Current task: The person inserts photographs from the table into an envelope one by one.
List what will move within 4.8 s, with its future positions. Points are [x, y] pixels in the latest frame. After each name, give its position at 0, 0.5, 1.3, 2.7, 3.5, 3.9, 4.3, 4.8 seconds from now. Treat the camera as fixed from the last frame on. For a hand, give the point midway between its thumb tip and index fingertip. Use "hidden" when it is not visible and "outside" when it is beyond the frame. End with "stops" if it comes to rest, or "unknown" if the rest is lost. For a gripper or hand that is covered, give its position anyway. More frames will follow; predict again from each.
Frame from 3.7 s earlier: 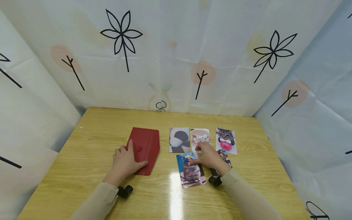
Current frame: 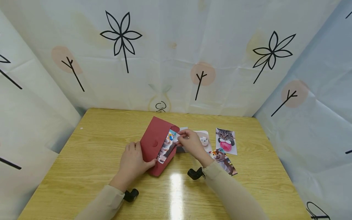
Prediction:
red envelope: [157, 145] [160, 146] [159, 146] [150, 143] [150, 143] [151, 143] stops
left hand: [146, 153] [148, 153] [148, 156] [136, 152] [137, 153] stops
right hand: [177, 136] [172, 135] [169, 133] [217, 147] stops

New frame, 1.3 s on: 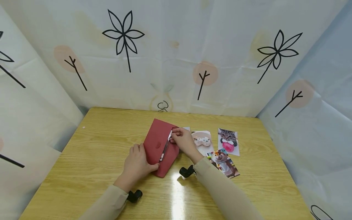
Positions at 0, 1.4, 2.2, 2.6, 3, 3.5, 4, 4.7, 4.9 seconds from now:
red envelope: [161, 146] [151, 143] stops
photo of hamster in grey hoodie: [224, 164] [220, 168] [220, 167] [221, 166] [222, 168] [221, 168] [209, 153] [196, 144] [190, 142]
left hand: [149, 156] [138, 152] [139, 153] [139, 153] stops
right hand: [171, 133] [219, 147] [219, 150] [219, 150] [219, 150] [220, 149] [218, 139] [210, 132] [205, 132]

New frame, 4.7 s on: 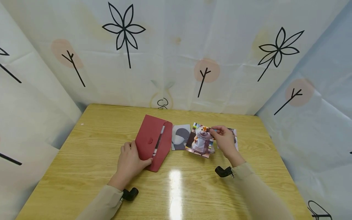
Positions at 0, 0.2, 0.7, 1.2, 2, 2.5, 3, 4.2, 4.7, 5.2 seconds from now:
photo of hamster in grey hoodie: [201, 141] [196, 139] [184, 139] [178, 139] [171, 143] [168, 145] [168, 141] hidden hidden hidden
right hand: [210, 129] [206, 129] [195, 129] [188, 129] [178, 131] [176, 135] [175, 130] [176, 127] [201, 130] [214, 129]

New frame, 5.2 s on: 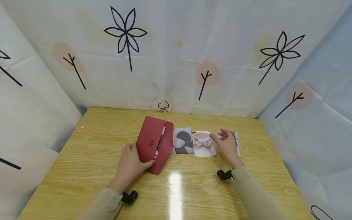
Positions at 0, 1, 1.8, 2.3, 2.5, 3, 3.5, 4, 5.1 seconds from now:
photo of cat with pink pompom: [231, 141] [228, 141] [228, 141] [227, 142] [228, 143] [227, 143] [228, 144] [227, 138] [203, 132]
right hand: [216, 132] [231, 134] [230, 138] [231, 141] [231, 141] [232, 141] [237, 138] [235, 132] [212, 127]

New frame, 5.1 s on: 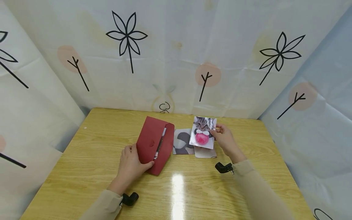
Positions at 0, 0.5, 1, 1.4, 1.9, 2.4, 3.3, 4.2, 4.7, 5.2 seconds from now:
photo of cat with pink pompom: [203, 133] [194, 133] [186, 134] [177, 136] [174, 141] [170, 144] [166, 143] [164, 144] [164, 144] [161, 143]
right hand: [212, 128] [203, 129] [194, 131] [185, 136] [182, 142] [179, 141] [174, 137] [167, 137] [165, 137] [180, 132]

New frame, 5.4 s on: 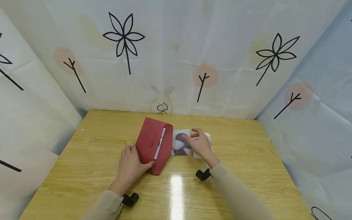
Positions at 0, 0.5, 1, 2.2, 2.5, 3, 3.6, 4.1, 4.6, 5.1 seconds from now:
pale pink photo of plush headband: [203, 145] [203, 145] [202, 146] [202, 145] [202, 145] [202, 144] [202, 144] [207, 138] [198, 130] [184, 132]
right hand: [186, 133] [200, 134] [207, 135] [208, 142] [207, 143] [207, 144] [212, 141] [218, 134] [210, 126] [197, 127]

